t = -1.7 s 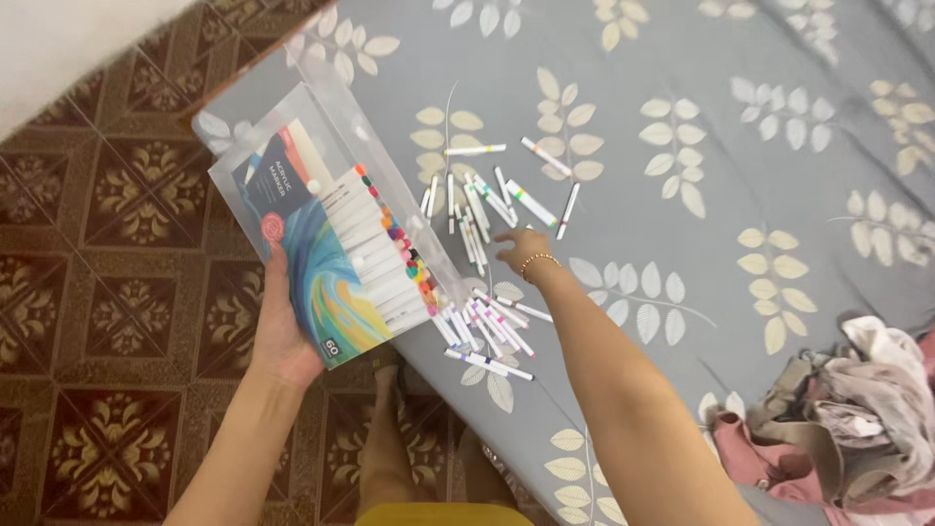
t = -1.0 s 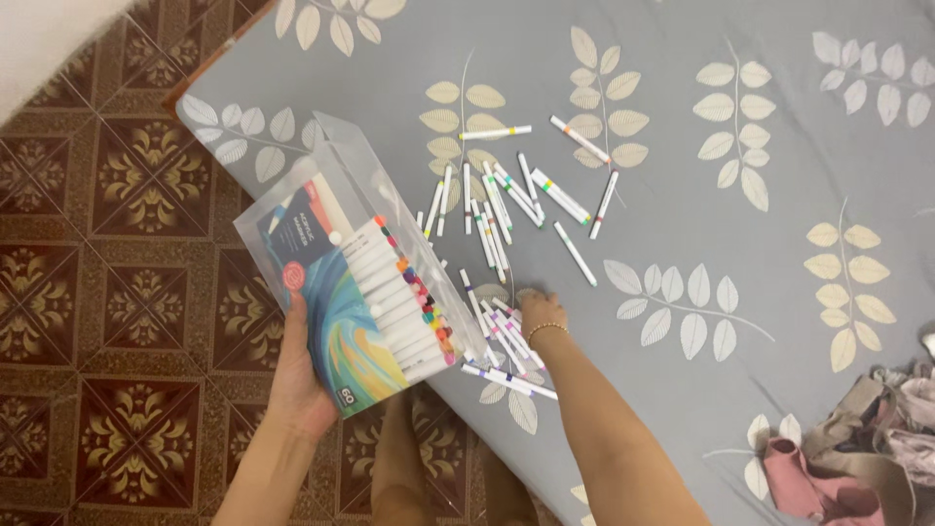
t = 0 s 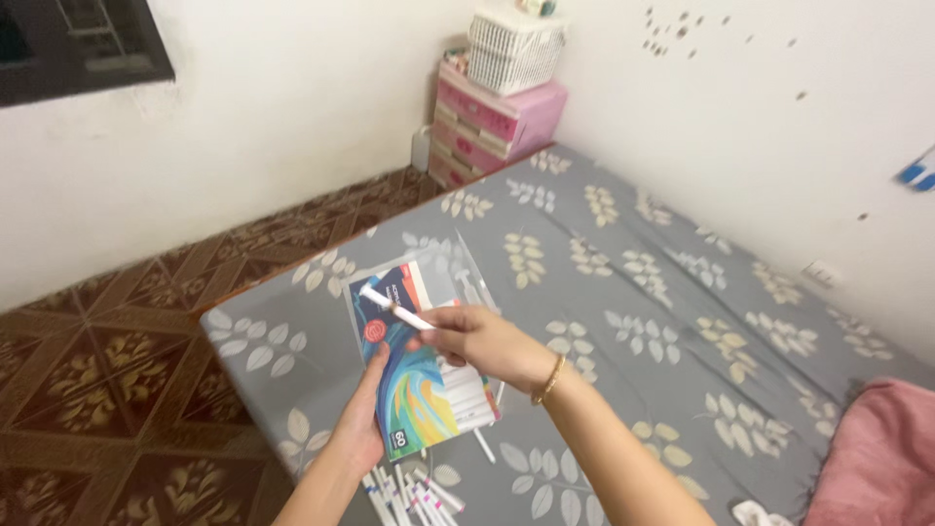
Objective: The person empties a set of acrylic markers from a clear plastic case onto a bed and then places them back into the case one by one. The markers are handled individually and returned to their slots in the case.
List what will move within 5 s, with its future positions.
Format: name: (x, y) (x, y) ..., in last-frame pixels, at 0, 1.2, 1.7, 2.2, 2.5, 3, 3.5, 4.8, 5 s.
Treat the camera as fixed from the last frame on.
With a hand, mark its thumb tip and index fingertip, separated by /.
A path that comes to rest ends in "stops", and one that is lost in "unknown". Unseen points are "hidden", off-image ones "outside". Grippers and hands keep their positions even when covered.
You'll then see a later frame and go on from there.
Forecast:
clear plastic marker case: (421, 355) (415, 366) (404, 367) (368, 368) (362, 363) (368, 370) (358, 380) (409, 357) (405, 362)
white marker with brown band: (397, 308) (447, 316) hidden hidden hidden hidden hidden hidden hidden
white marker with pink cap: (465, 457) (465, 457) (465, 457) (465, 457) (465, 457) (449, 457) (454, 392) (437, 292) (418, 306)
left hand: (382, 345)/(413, 350) (371, 356)/(396, 355) (361, 356)/(402, 364) (323, 365)/(362, 363) (327, 360)/(369, 352) (340, 367)/(369, 369) (324, 382)/(347, 386) (359, 353)/(396, 356) (358, 354)/(397, 356)
right hand: (429, 338)/(410, 333) (476, 310)/(468, 297) (474, 283)/(465, 272) (482, 328)/(479, 315) (457, 400)/(454, 391) (454, 479)/(465, 448) (461, 412)/(465, 406) (459, 288)/(461, 283) (446, 309)/(434, 303)

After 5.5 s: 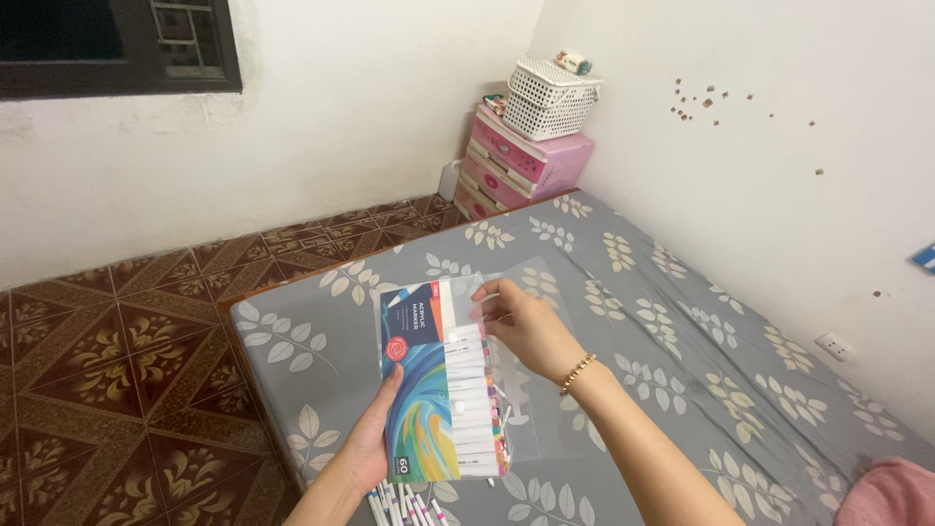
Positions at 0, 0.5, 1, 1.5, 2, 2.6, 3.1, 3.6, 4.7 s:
clear plastic marker case: (441, 380) (420, 373) (374, 376) (383, 398) (372, 413) (393, 403) (426, 392) (440, 390) (433, 396)
white marker with orchid band: hidden hidden hidden hidden (447, 500) (482, 319) (479, 295) (511, 332) (458, 350)
left hand: (397, 366)/(434, 378) (382, 359)/(415, 368) (339, 377)/(369, 378) (355, 394)/(372, 400) (341, 404)/(367, 414) (360, 394)/(379, 403) (394, 379)/(420, 385) (393, 380)/(413, 376) (389, 385)/(425, 391)
right hand: (487, 326)/(481, 301) (521, 285)/(516, 267) (481, 421)/(474, 411) (446, 511)/(453, 487) (460, 515)/(465, 500) (486, 330)/(483, 328) (498, 317)/(493, 313) (535, 315)/(532, 337) (486, 360)/(480, 351)

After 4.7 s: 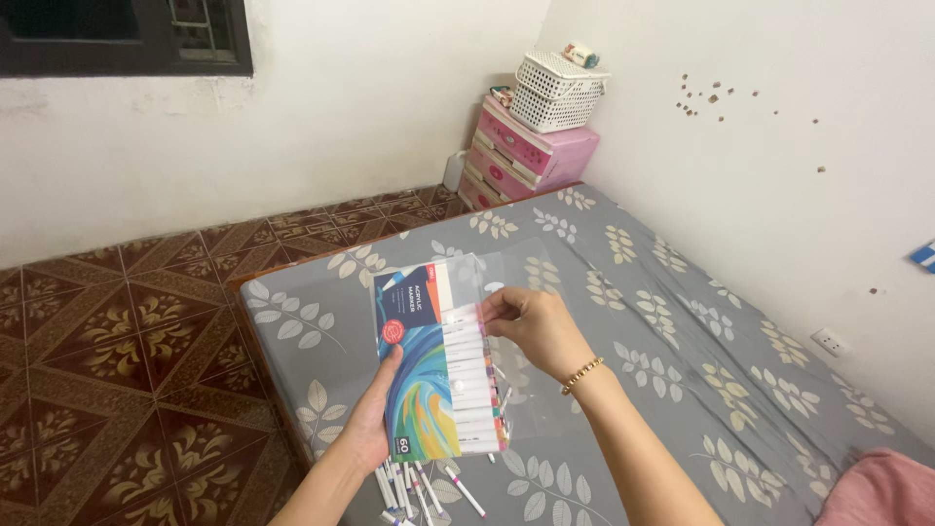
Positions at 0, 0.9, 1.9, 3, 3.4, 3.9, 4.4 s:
clear plastic marker case: (438, 361) (387, 364) (389, 401) (450, 345) (455, 354) (448, 364) (444, 368)
white marker with magenta cap: (465, 491) (465, 491) (462, 468) (476, 270) (536, 275) (481, 301) (471, 321)
left hand: (396, 348)/(431, 357) (352, 361)/(382, 363) (355, 388)/(374, 399) (415, 330)/(440, 335) (410, 336)/(441, 340) (403, 343)/(429, 352) (401, 346)/(435, 359)
right hand: (491, 323)/(486, 315) (490, 388)/(489, 380) (465, 482)/(475, 472) (501, 269)/(495, 266) (562, 264)/(553, 268) (505, 299)/(492, 286) (494, 298)/(486, 280)

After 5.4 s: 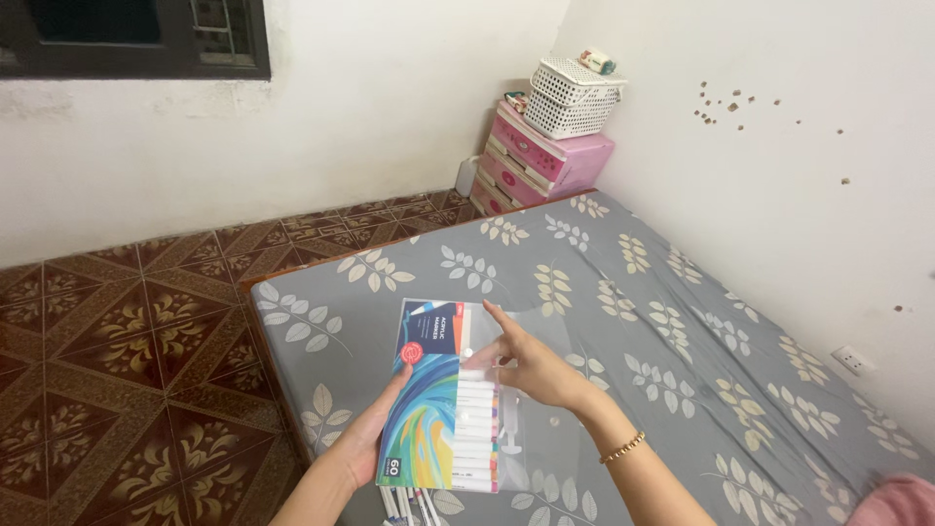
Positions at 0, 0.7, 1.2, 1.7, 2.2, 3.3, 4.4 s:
clear plastic marker case: (441, 396) (408, 374) (376, 378) (360, 413) (362, 425) (419, 387) (401, 425)
white marker with pale band: (468, 404) (468, 404) (468, 404) (468, 404) (471, 409) (465, 343) hidden
left hand: (405, 365)/(442, 388) (364, 363)/(394, 367) (350, 368)/(380, 374) (328, 396)/(348, 410) (326, 409)/(343, 422) (369, 380)/(399, 384) (361, 397)/(401, 408)
right hand: (490, 375)/(487, 296) (537, 340)/(532, 328) (449, 450)/(450, 441) (459, 464)/(460, 455) (457, 445)/(470, 441) (493, 351)/(477, 340) (517, 318)/(515, 300)

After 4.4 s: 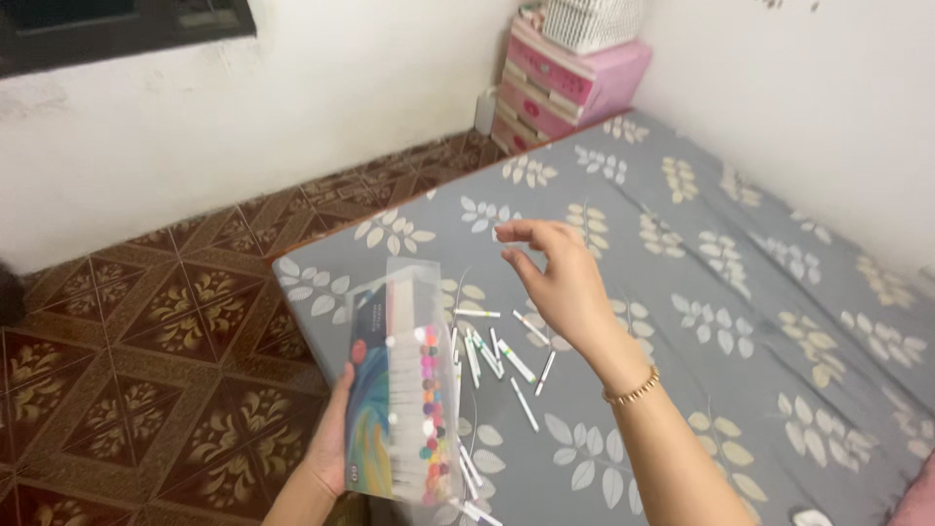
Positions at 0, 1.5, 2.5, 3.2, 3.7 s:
clear plastic marker case: (400, 387) (377, 341) (425, 332) (412, 351) (405, 352)
white marker with green cap: hidden (483, 357) (512, 244) (492, 250) (422, 298)
left hand: (350, 363)/(401, 368) (334, 328)/(376, 327) (364, 330)/(410, 333) (327, 330)/(403, 334) (323, 335)/(397, 334)
right hand: (510, 257)/(506, 236) (484, 389)/(493, 380) (560, 231)/(544, 232) (562, 235)/(549, 236) (485, 280)/(481, 281)

